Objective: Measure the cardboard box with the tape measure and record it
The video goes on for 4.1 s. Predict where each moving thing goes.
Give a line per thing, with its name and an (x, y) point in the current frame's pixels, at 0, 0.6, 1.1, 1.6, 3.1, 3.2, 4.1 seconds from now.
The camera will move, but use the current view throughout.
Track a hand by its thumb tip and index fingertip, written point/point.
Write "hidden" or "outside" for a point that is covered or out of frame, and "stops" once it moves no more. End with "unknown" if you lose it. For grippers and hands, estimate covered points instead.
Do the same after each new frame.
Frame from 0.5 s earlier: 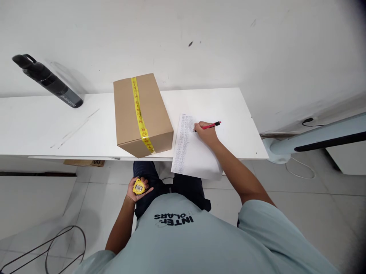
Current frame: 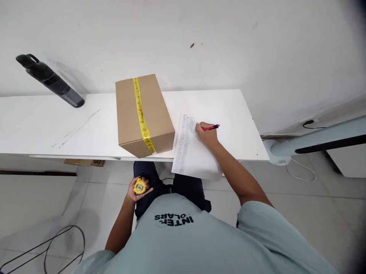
yellow tape measure: (140, 186) (140, 191) (138, 198) (153, 180) (180, 116) (181, 117) (179, 127)
red and black pen: (208, 128) (192, 132) (184, 138) stops
left hand: (140, 178)/(142, 181) (142, 182)/(144, 185) (140, 192)/(142, 192) (132, 189)/(138, 193) (122, 149)/(116, 136) (124, 149)/(110, 132) (114, 153)/(113, 146)
right hand: (196, 124)/(201, 132) (199, 126)/(193, 122) (157, 183)/(159, 184) (155, 191)/(160, 171) unknown

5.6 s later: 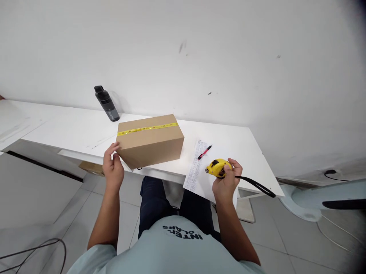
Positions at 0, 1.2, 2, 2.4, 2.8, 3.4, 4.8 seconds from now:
cardboard box with yellow tape: (150, 141) (166, 141) stops
yellow tape measure: (218, 168) (195, 174) (220, 142) (210, 141) (208, 143) stops
left hand: (117, 153)/(119, 146) (187, 192)/(187, 175) (120, 138)/(121, 135) (122, 143)/(126, 137) (127, 140)/(125, 139) (128, 139)/(129, 138) (131, 147)/(130, 147)
right hand: (225, 164)/(229, 162) (201, 167)/(199, 160) (223, 138)/(221, 132) (214, 139)/(210, 134) (214, 144)/(211, 139) (213, 144)/(209, 139) (214, 145)/(213, 139)

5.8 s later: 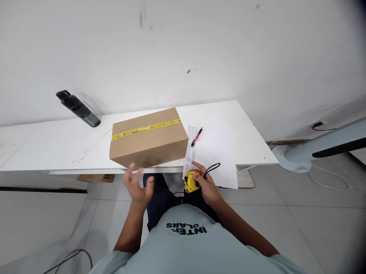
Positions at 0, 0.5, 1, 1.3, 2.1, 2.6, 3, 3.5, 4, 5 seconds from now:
cardboard box with yellow tape: (149, 139) (146, 143) (145, 155) (147, 153) (152, 140) stops
yellow tape measure: (192, 181) (197, 180) (205, 202) (218, 171) (202, 177) (191, 175) (200, 155) (188, 151) (189, 152) (189, 175)
left hand: (153, 177)/(143, 169) (123, 175)/(121, 167) unknown
right hand: (192, 172)/(192, 163) (192, 171)/(184, 154) (198, 196)/(178, 170) (213, 160)/(195, 142) (204, 166)/(196, 160) (198, 177)/(190, 161) (197, 161)/(201, 144) (189, 157)/(183, 143) (189, 158)/(185, 145) (189, 177)/(183, 162)

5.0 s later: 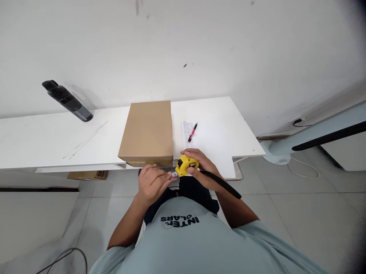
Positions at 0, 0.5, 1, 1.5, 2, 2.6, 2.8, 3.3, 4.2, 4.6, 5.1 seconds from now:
yellow tape measure: (186, 166) (189, 175) (165, 179) (167, 189) (147, 195) (155, 184) (156, 135) (158, 133) (156, 125) (156, 121) (157, 122)
red and black pen: (193, 132) (193, 132) (193, 133) (200, 120) (207, 130) (211, 127) stops
left hand: (172, 176)/(171, 175) (194, 187)/(186, 163) (162, 187)/(167, 167) (159, 182)/(168, 177) (143, 188)/(147, 187) (156, 181)/(166, 178) (161, 145)/(162, 132) (164, 133)/(166, 127) (161, 126)/(163, 121) (161, 122)/(162, 117) (161, 124)/(165, 119)
right hand: (187, 168)/(181, 154) (191, 177)/(183, 161) (199, 127)/(193, 123) (196, 129)/(197, 128) (197, 129)/(202, 128) (202, 121)/(196, 130) (198, 124)/(198, 132) (195, 127)/(202, 135) (196, 129)/(204, 135) (198, 128)/(207, 135) (199, 128)/(208, 134)

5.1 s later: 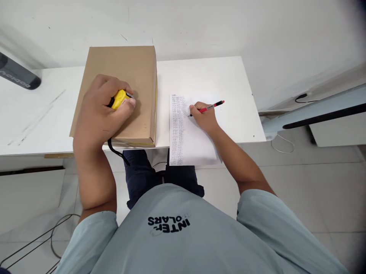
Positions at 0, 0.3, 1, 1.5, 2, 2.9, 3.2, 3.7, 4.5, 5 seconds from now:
yellow tape measure: (120, 100) (120, 99) (121, 100) (103, 99) (141, 208) (173, 183) (156, 187) (211, 123) (183, 125) (173, 181)
red and black pen: (206, 108) (207, 108) (208, 110) (182, 111) (169, 115) stops
left hand: (130, 104)/(135, 95) (129, 104)/(133, 96) (130, 103)/(133, 97) (116, 102)/(115, 90) (148, 223)/(154, 210) (93, 193)/(93, 173) (150, 206)/(146, 205) (55, 150)/(56, 145) (92, 152)/(86, 151) (155, 198)/(138, 179)
right hand: (190, 107)/(199, 116) (190, 107)/(199, 115) (189, 106)/(200, 116) (182, 107)/(180, 103) (150, 217)/(131, 192) (169, 200)/(170, 164) (146, 205)/(153, 166) (196, 134)/(223, 108) (176, 135)/(189, 109) (174, 191)/(184, 159)

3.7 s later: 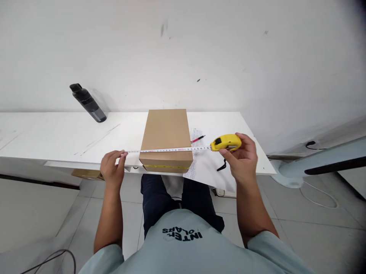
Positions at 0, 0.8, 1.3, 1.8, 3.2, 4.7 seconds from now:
cardboard box with yellow tape: (166, 141) (166, 141) (166, 141) (169, 138) (152, 139) (152, 139)
yellow tape measure: (226, 143) (207, 145) (203, 177) (242, 179) (206, 136) (195, 139)
left hand: (125, 153)/(123, 151) (145, 157)/(142, 156) (190, 189)/(180, 172) (197, 157)/(191, 143) (123, 156)/(124, 149) (137, 165)/(136, 163)
right hand: (217, 150)/(233, 136) (202, 152)/(210, 136) (204, 185)/(210, 165) (248, 185)/(237, 169) (200, 146)/(204, 125) (195, 144)/(202, 121)

